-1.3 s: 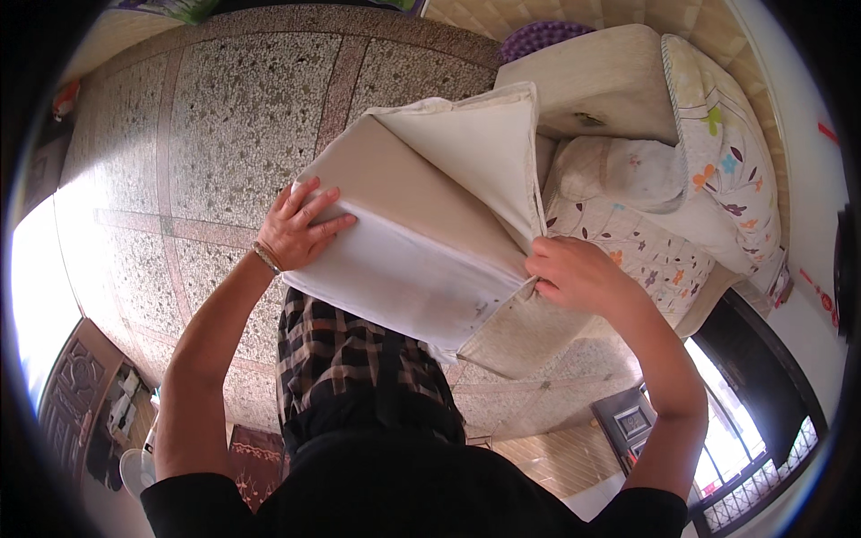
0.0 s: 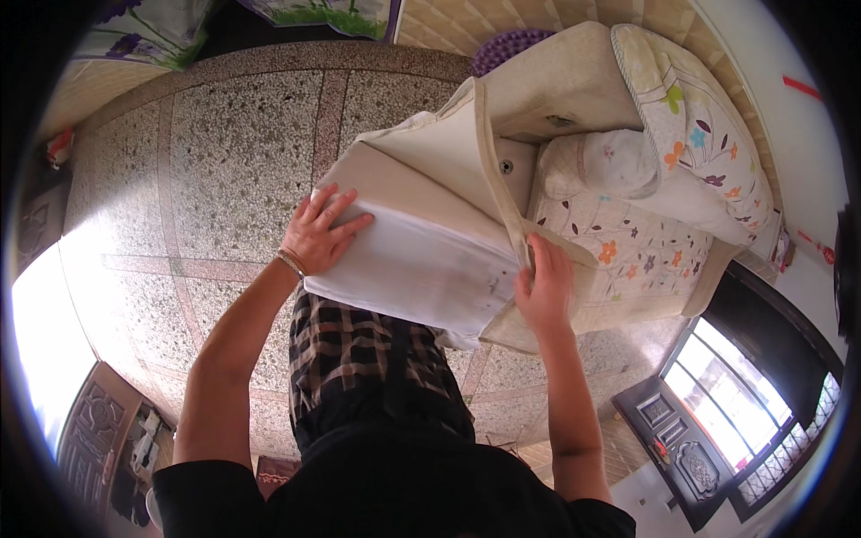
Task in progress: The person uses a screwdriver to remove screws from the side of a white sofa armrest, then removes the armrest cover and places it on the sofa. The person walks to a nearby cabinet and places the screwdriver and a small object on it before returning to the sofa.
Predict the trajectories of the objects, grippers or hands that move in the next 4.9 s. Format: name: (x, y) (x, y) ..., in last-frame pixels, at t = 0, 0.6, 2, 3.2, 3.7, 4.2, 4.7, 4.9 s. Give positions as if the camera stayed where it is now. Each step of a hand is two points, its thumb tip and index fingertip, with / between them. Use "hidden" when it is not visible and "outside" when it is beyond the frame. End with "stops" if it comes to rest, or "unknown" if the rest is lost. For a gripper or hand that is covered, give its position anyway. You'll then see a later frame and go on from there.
sofa armrest with beige cover: (430, 229) (433, 236) (437, 240) (364, 253) (355, 278) (374, 375) (468, 431) (504, 414)
left hand: (349, 235)/(369, 218) (353, 238)/(374, 222) (414, 269)/(417, 242) (314, 237)/(315, 248) (283, 240)/(283, 237) (308, 310)/(307, 284) (433, 377)/(429, 332) (480, 371)/(475, 328)
right hand: (522, 271)/(534, 237) (528, 268)/(533, 235) (524, 274)/(536, 262) (421, 301)/(428, 312) (392, 382)/(384, 391) (367, 473)/(359, 477) (408, 502)/(397, 503) (433, 490)/(421, 489)

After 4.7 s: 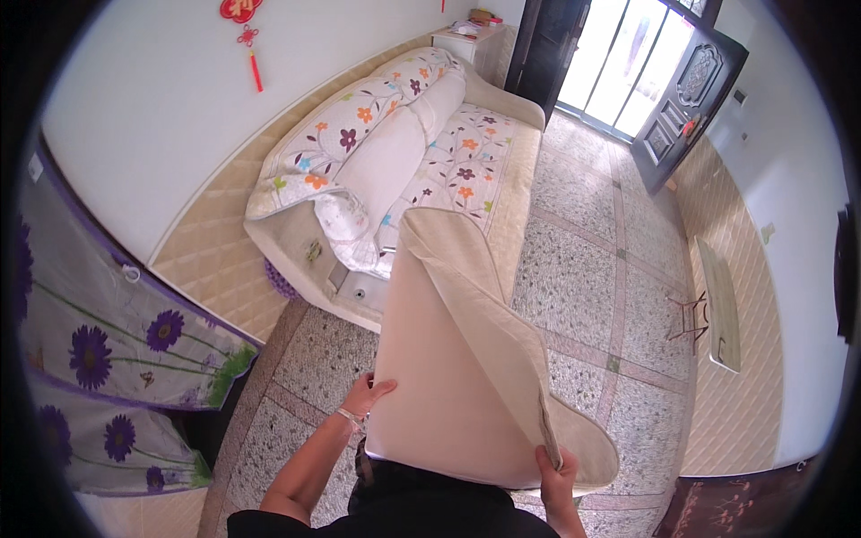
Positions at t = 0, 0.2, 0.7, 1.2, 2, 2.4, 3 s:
sofa armrest with beige cover: (460, 366) (470, 329) (462, 341) (458, 325) (465, 295) (514, 311) (503, 402)
left hand: (394, 382)/(385, 378) (409, 344)/(397, 343) (410, 362)/(391, 355) (424, 375)/(397, 363) (440, 410)/(419, 388) (415, 440)/(401, 413) (388, 410)/(388, 405)
right hand: (537, 450)/(538, 464) (542, 419)/(539, 432) (542, 450)/(542, 453) (491, 273)/(509, 258) (529, 250)/(528, 250) (564, 342)/(564, 345) (472, 485)/(483, 483)

